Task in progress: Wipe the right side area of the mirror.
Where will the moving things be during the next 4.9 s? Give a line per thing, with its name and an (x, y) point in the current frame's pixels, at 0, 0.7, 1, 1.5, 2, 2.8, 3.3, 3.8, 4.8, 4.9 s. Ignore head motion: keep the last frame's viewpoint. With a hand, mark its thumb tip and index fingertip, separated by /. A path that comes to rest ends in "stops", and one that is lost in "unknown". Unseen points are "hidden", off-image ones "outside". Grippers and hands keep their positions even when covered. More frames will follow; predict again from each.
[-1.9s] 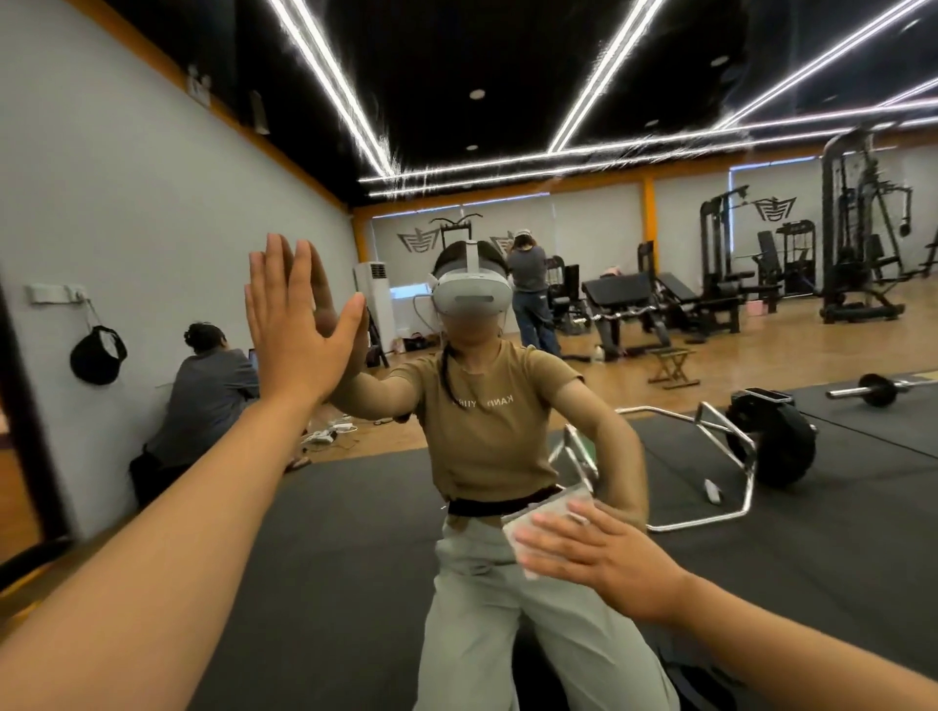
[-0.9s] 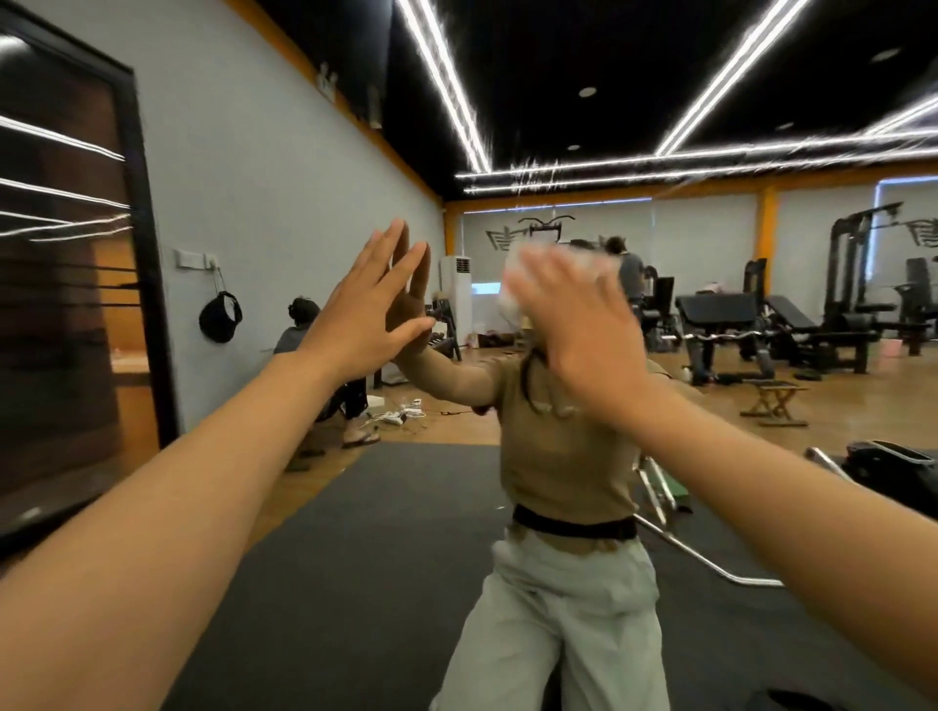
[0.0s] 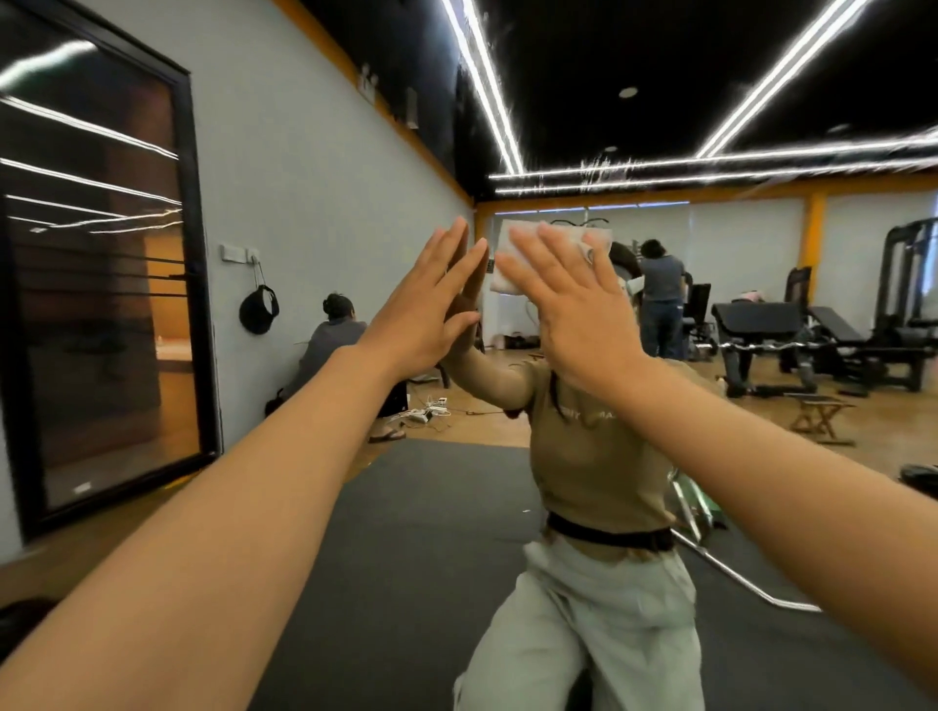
folded white cleaning wipe: (553, 257) (564, 429) (607, 463) (758, 419) (775, 679) (760, 649) outside (899, 579) (669, 523) (616, 630)
left hand: (478, 311)/(479, 233) (450, 410)/(435, 349) (478, 570)/(445, 511) (525, 595)/(466, 525) (535, 594)/(469, 526) (535, 592)/(469, 525) (539, 595)/(472, 526) (534, 601)/(471, 527) (506, 619)/(468, 535) (489, 624)/(469, 540)
right hand: (547, 297)/(512, 245) (575, 467)/(526, 417) (594, 507)/(568, 448) (745, 448)/(727, 399) outside/(731, 669) (789, 700)/(720, 634) (920, 564)/outside (862, 593)/(881, 540) (666, 571)/(645, 506) (636, 680)/(582, 619)

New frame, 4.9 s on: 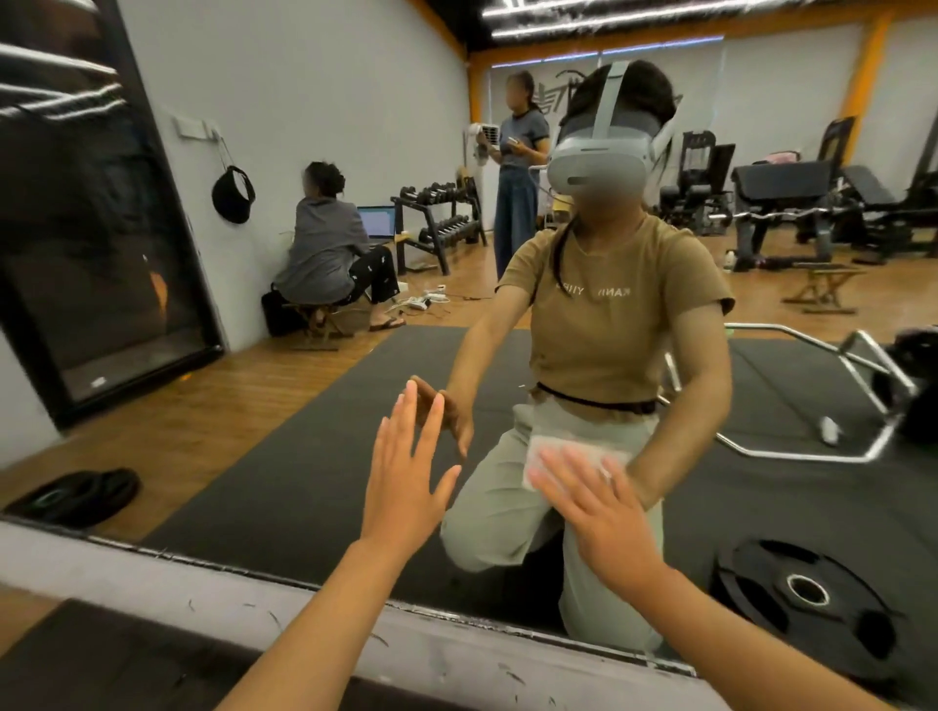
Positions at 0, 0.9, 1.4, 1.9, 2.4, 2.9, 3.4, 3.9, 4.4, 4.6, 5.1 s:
folded white cleaning wipe: (575, 466) (494, 535) (498, 377) (473, 580) (554, 477) (600, 535) (662, 636) (743, 465) (713, 616) (793, 492) (761, 646)
left hand: (458, 467)/(434, 395) (415, 473)/(424, 403) (412, 475)/(420, 404) (415, 458)/(421, 405) (470, 465)/(421, 405) (476, 469)/(423, 407) (508, 456)/(428, 403) stops
right hand: (591, 505)/(541, 457) (513, 559)/(464, 526) (510, 418)/(470, 361) (501, 621)/(448, 585) (567, 508)/(526, 462) (621, 571)/(581, 522) (695, 661)/(634, 619) (732, 498)/(732, 446) (752, 653)/(696, 588) (766, 525)/(789, 475) (715, 655)/(778, 624)

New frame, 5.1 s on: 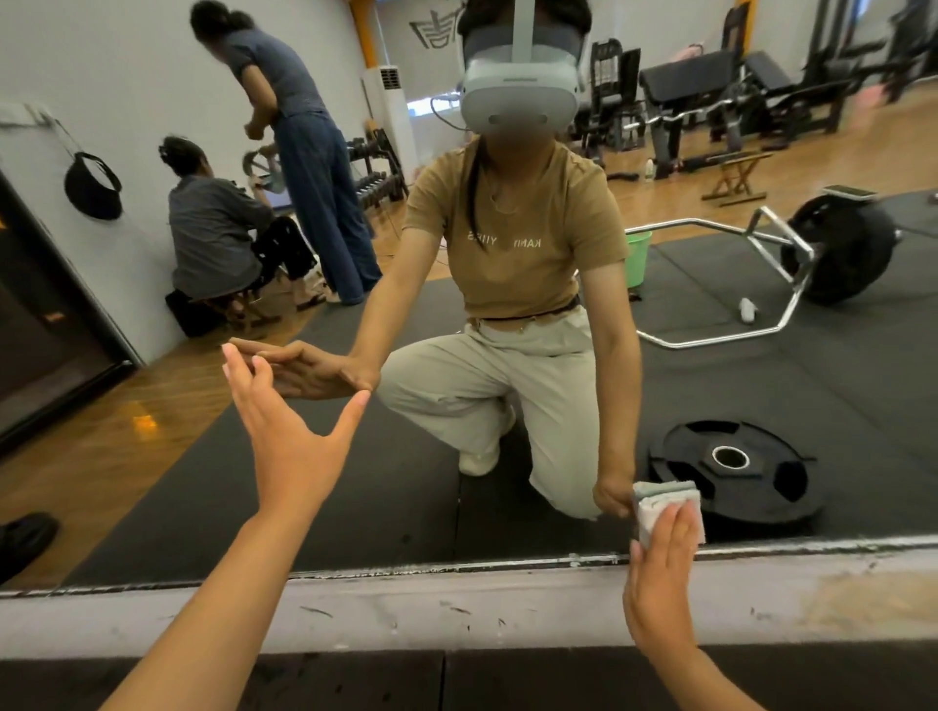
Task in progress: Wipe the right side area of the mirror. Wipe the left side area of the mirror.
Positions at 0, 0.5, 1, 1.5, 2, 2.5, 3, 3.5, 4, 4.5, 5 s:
folded white cleaning wipe: (670, 519) (642, 321) (517, 542) (634, 489) (646, 254) (626, 241) (541, 290) outside hidden hidden hidden
left hand: (363, 393)/(256, 352) (364, 391)/(257, 350) (361, 390)/(256, 352) (360, 393)/(255, 355) (362, 393)/(256, 354) (348, 414)/(290, 363) (307, 332)/(290, 297) unknown
right hand: (632, 538)/(680, 494) (618, 360)/(617, 300) (547, 582)/(488, 532) (621, 520)/(623, 468) (620, 294)/(644, 228) (630, 288)/(629, 241) (571, 314)/(552, 292) unknown

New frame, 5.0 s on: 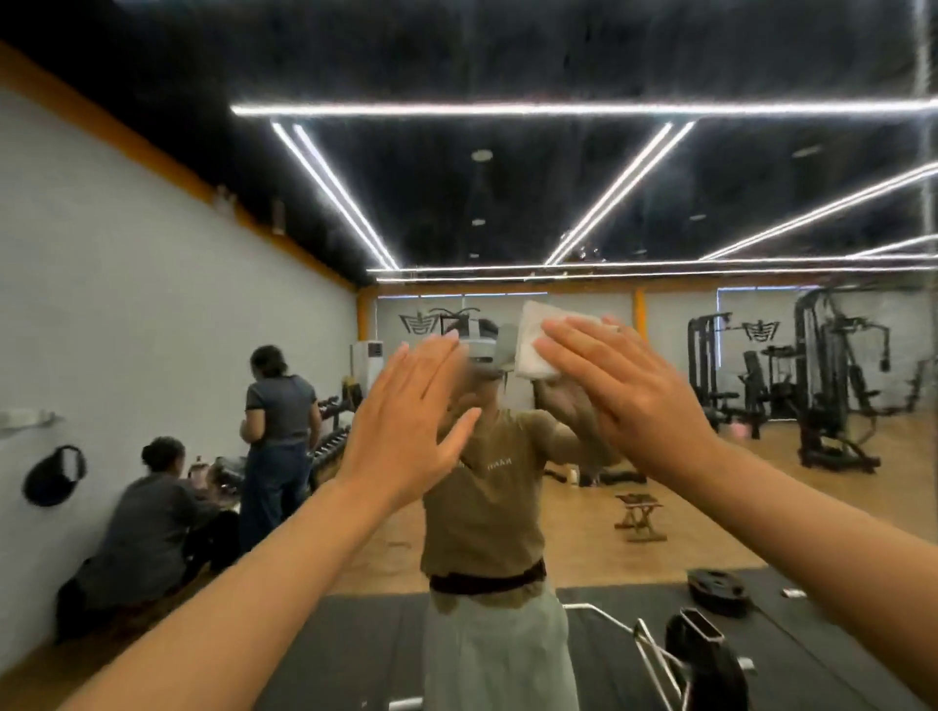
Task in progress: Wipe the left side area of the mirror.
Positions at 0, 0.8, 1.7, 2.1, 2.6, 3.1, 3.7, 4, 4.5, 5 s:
folded white cleaning wipe: (558, 340) outside outside outside outside (590, 107) (506, 77) (485, 48) (470, 39) outside
left hand: (478, 409)/(461, 343) (442, 68)/(407, 21) (434, 73)/(403, 21) (439, 74)/(405, 24) (437, 75)/(403, 25) (432, 77)/(404, 24) stops
right hand: (564, 388)/(547, 338) (517, 49)/outside outside outside outside (594, 141)/(558, 110) (501, 104)/(464, 67) (485, 69)/(447, 40) (464, 63)/(428, 30) (478, 19)/(449, 13)

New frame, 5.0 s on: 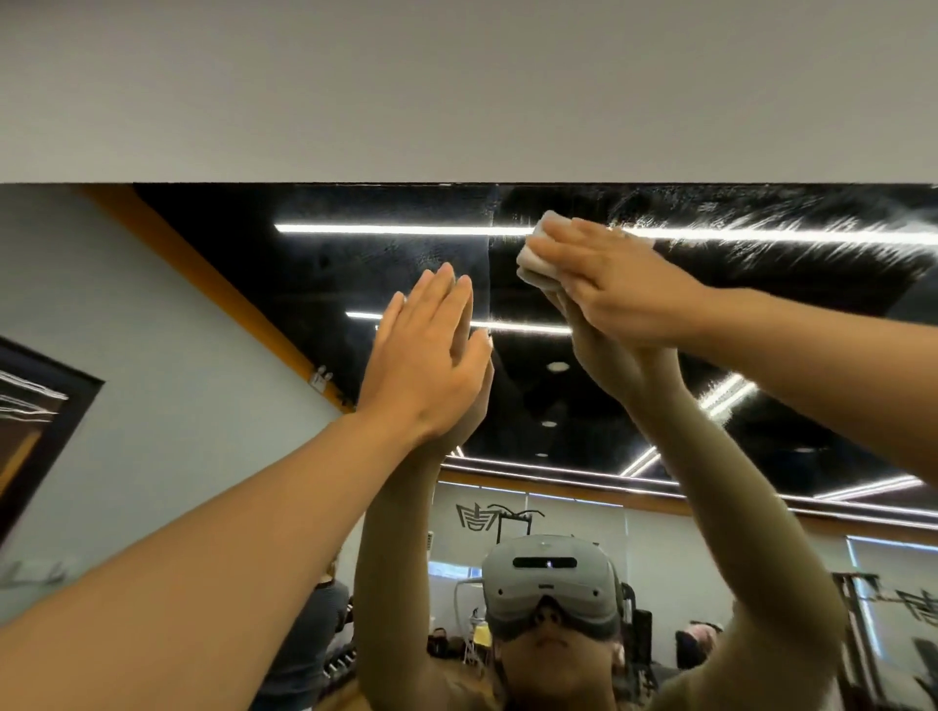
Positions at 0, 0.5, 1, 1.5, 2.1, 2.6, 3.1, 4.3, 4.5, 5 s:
folded white cleaning wipe: (564, 249) (540, 431) (634, 602) (789, 352) (885, 282) outside outside outside outside outside
left hand: (481, 326)/(467, 265) (467, 325)/(461, 267) (484, 328)/(464, 271) (485, 329)/(464, 271) (504, 330)/(464, 277) (494, 334)/(458, 306) (510, 363)/(481, 300) outside outside outside
right hand: (554, 268)/(519, 261) (544, 471)/(480, 433) (668, 669)/(575, 624) (769, 380)/(713, 334) (868, 300)/(818, 276) outside/(898, 558) (917, 419)/(865, 363) outside outside outside

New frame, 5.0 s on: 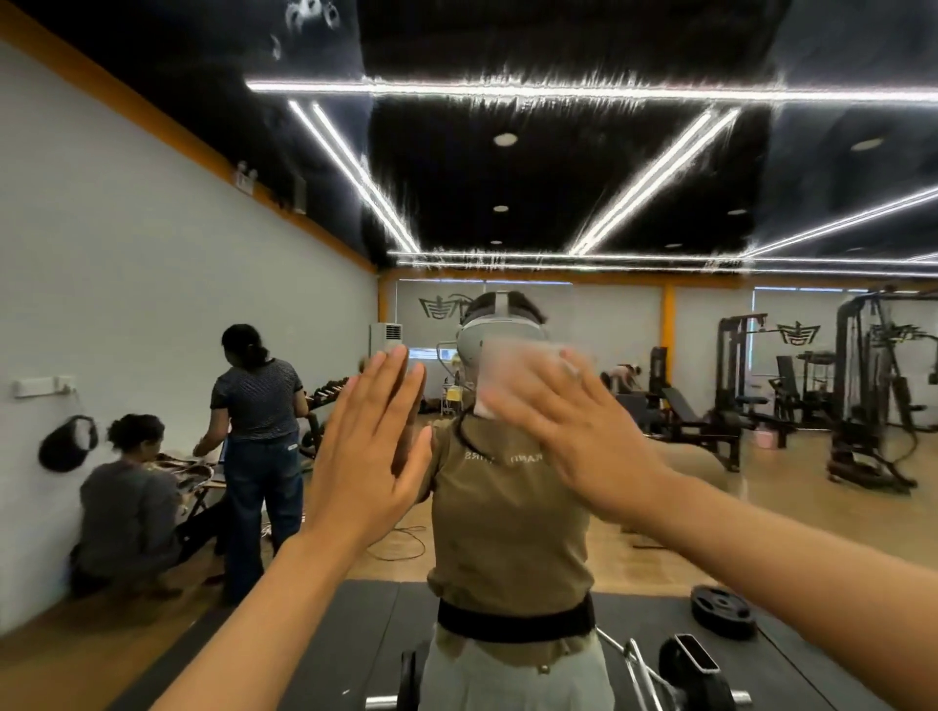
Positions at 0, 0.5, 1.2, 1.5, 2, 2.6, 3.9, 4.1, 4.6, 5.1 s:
folded white cleaning wipe: (529, 380) (496, 211) (405, 425) (416, 162) (400, 548) (432, 479) (723, 299) (707, 487) (711, 436) outside
left hand: (425, 425)/(413, 357) (376, 407)/(358, 340) (311, 402)/(298, 340) (311, 403)/(298, 341) (315, 409)/(296, 341) (351, 439)/(294, 339) (370, 451)/(295, 338) (372, 447)/(297, 337) (371, 445)/(298, 337) (366, 441)/(294, 338)
right hand: (545, 423)/(491, 374) (505, 254)/(453, 205) (445, 447)/(367, 440) (413, 210)/(364, 153) (410, 598)/(356, 571) (439, 509)/(388, 468) (707, 337)/(682, 283) (686, 529)/(668, 469) (695, 476)/(672, 419) outside

